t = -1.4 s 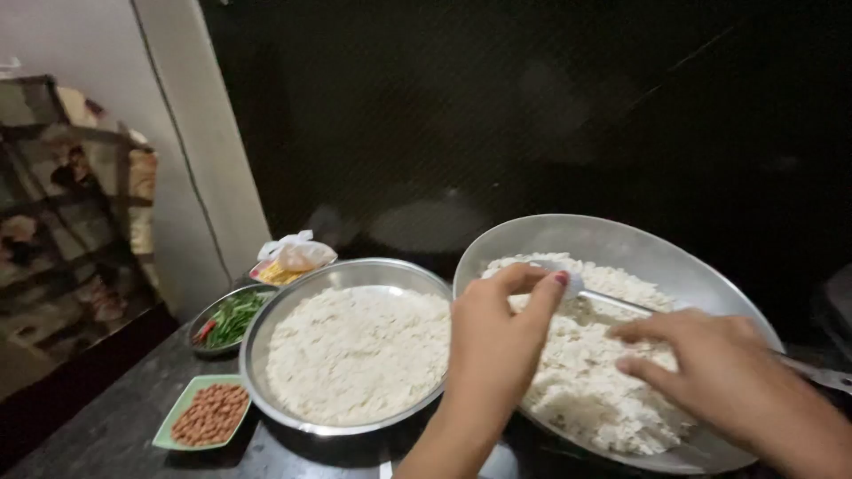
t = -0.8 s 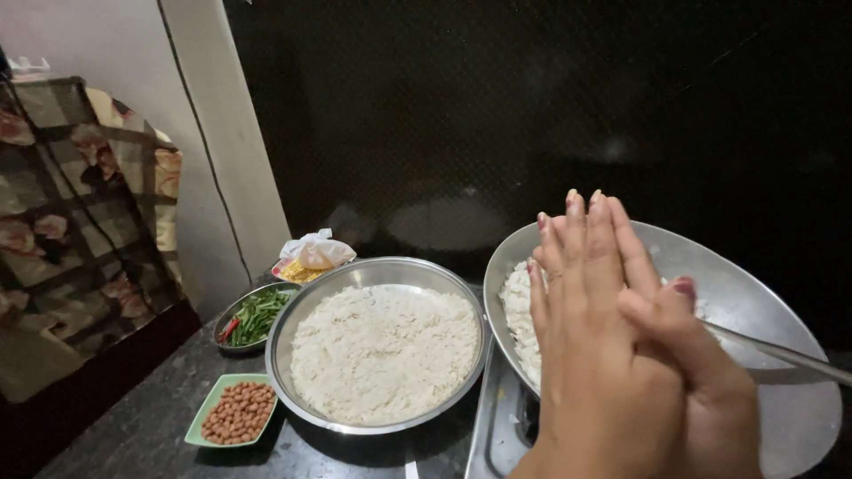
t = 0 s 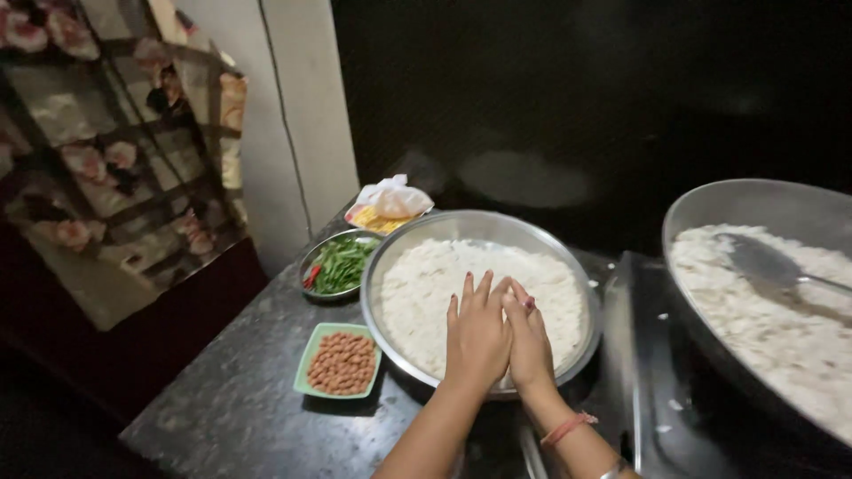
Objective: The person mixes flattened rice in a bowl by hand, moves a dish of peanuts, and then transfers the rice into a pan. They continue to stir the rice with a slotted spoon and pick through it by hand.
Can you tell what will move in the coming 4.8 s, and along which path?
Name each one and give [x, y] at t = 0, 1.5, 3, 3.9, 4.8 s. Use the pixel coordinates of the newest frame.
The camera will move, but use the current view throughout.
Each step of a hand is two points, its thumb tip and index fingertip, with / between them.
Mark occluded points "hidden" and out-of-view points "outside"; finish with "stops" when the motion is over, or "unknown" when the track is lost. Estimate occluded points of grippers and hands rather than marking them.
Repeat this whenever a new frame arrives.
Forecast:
green square dish of peanuts: [339, 361] [339, 361] [339, 361] [335, 392] [323, 406]
left hand: [513, 308]/[504, 279] [496, 364]/[486, 383] [385, 309]/[386, 292] [342, 356]/[346, 344] [362, 340]/[363, 334]
right hand: [513, 297]/[509, 281] [494, 360]/[510, 358] [459, 341]/[459, 320] [436, 359]/[434, 344] [456, 360]/[457, 344]

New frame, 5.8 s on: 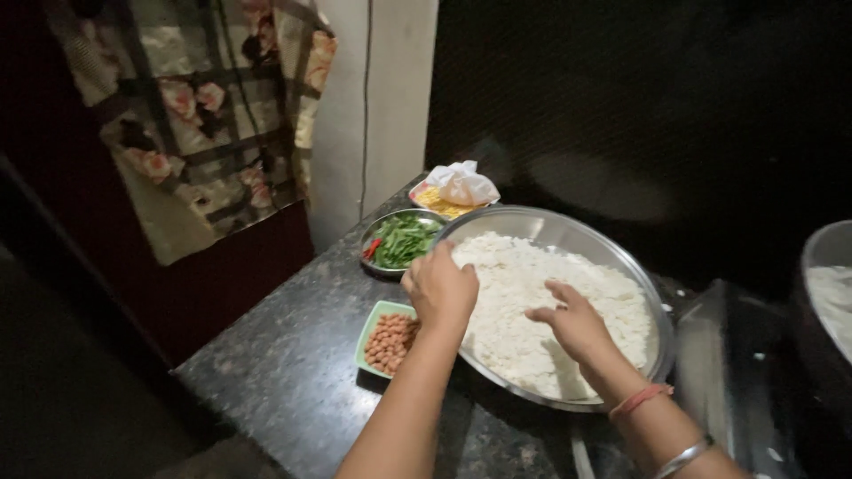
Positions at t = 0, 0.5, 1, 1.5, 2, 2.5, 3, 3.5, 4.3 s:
left hand: [470, 267]/[452, 247] [647, 198]/[619, 169] [851, 224]/[803, 200] outside outside outside outside outside outside
right hand: [529, 313]/[549, 283] [821, 244]/[830, 185] [835, 370]/[814, 344] outside outside outside outside outside outside

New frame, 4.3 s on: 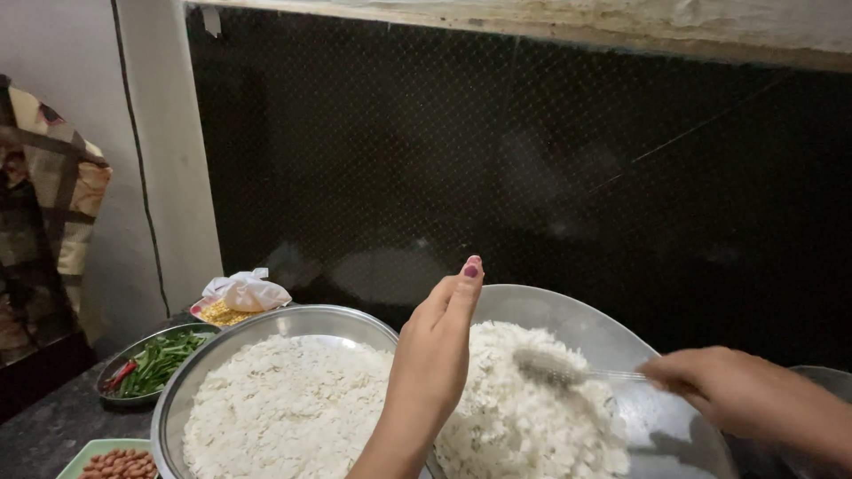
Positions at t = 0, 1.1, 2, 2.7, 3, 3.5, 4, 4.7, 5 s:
metal slotted spoon: [636, 378] [707, 335] [712, 393] [636, 427] [620, 402] [601, 471] [665, 383] [620, 438] [659, 374]
left hand: [469, 260]/[486, 320] [470, 272]/[496, 308] [482, 279]/[497, 306] [492, 272]/[498, 299] [483, 271]/[494, 299] [489, 266]/[484, 293] [477, 272]/[495, 312] [481, 267]/[496, 324] [475, 265]/[491, 308]
right hand: [677, 394]/[660, 378] [742, 349]/[702, 329] [734, 394]/[716, 399] [658, 442]/[634, 437] [678, 428]/[625, 401] outside/[620, 476] [705, 416]/[647, 381] [621, 448]/[593, 440] [668, 390]/[662, 400]

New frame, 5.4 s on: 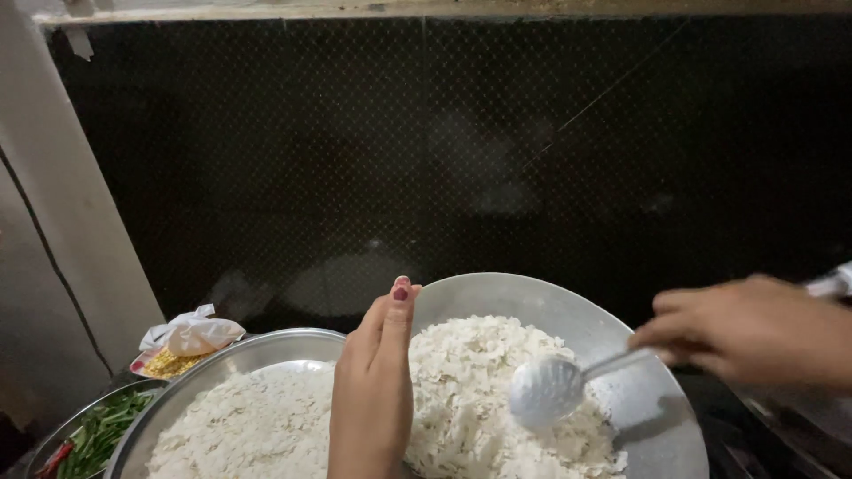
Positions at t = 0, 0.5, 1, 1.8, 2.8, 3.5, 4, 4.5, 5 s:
metal slotted spoon: [652, 350] [578, 301] [648, 294] [609, 371] [600, 367] [622, 434] [654, 348] [711, 266] [589, 381]
left hand: [400, 270]/[429, 310] [396, 283]/[410, 305] [400, 283]/[420, 303] [408, 282]/[423, 306] [404, 278]/[423, 306] [386, 277]/[397, 292] [392, 276]/[405, 298] stops
right hand: [663, 368]/[649, 361] [586, 311]/[549, 303] [638, 319]/[608, 309] [601, 369]/[612, 388] [620, 377]/[600, 381] outside/[586, 443] [652, 385]/[608, 343] [687, 280]/[637, 256] [596, 397]/[551, 390]

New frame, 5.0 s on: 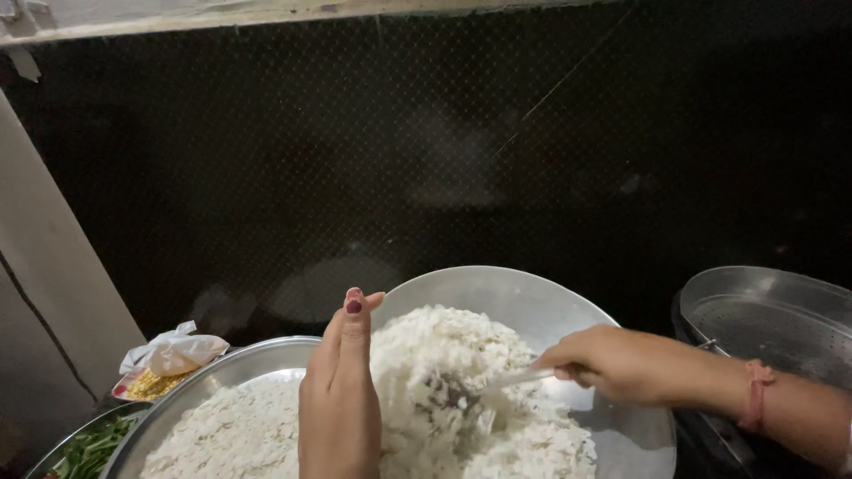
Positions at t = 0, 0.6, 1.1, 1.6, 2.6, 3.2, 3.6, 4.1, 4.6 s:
metal slotted spoon: [546, 371] [594, 318] [544, 328] [540, 379] stops
left hand: [351, 285]/[377, 300] [355, 284]/[388, 306] [354, 284]/[390, 303] [398, 310]/[421, 322] [512, 366]/[525, 372] [519, 377]/[527, 394] [525, 374]/[530, 380] [523, 373]/[539, 388] [526, 367]/[526, 378]
right hand: [573, 379]/[530, 376] [598, 327]/[580, 324] [546, 335]/[534, 329] [525, 386]/[520, 394] [522, 375]/[521, 368] [543, 388]/[538, 376] [536, 384]/[529, 373] [544, 386]/[542, 376] [539, 386]/[532, 371]

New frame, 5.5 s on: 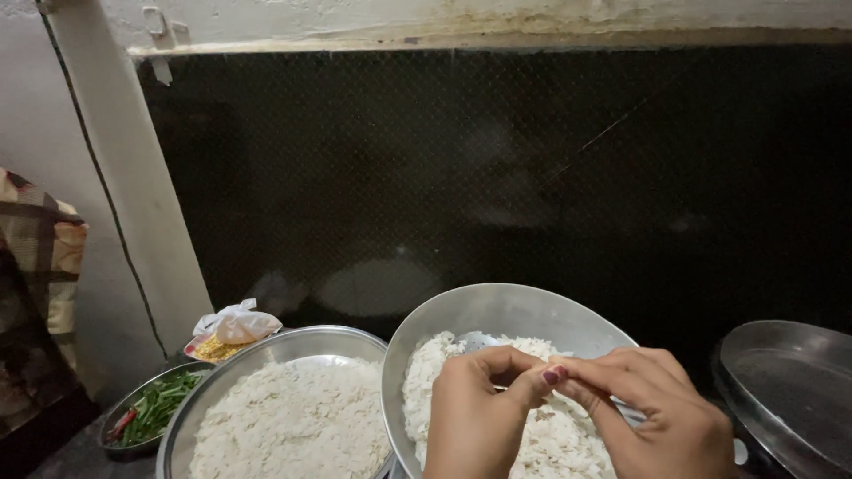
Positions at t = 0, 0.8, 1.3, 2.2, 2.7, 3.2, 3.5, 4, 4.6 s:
left hand: [552, 372]/[552, 379] [514, 361]/[532, 361] [492, 390]/[504, 379] [526, 360]/[536, 363] [539, 363]/[546, 369] [546, 378]/[538, 373] [549, 378]/[522, 359] [544, 375]/[527, 356] [529, 373]/[515, 359]
right hand: [575, 394]/[567, 376] [543, 369]/[540, 354] [531, 444]/[535, 437] [543, 374]/[551, 361] [553, 374]/[553, 370] [553, 386]/[550, 370] [556, 394]/[553, 371] [549, 387]/[557, 376] [563, 390]/[573, 370]

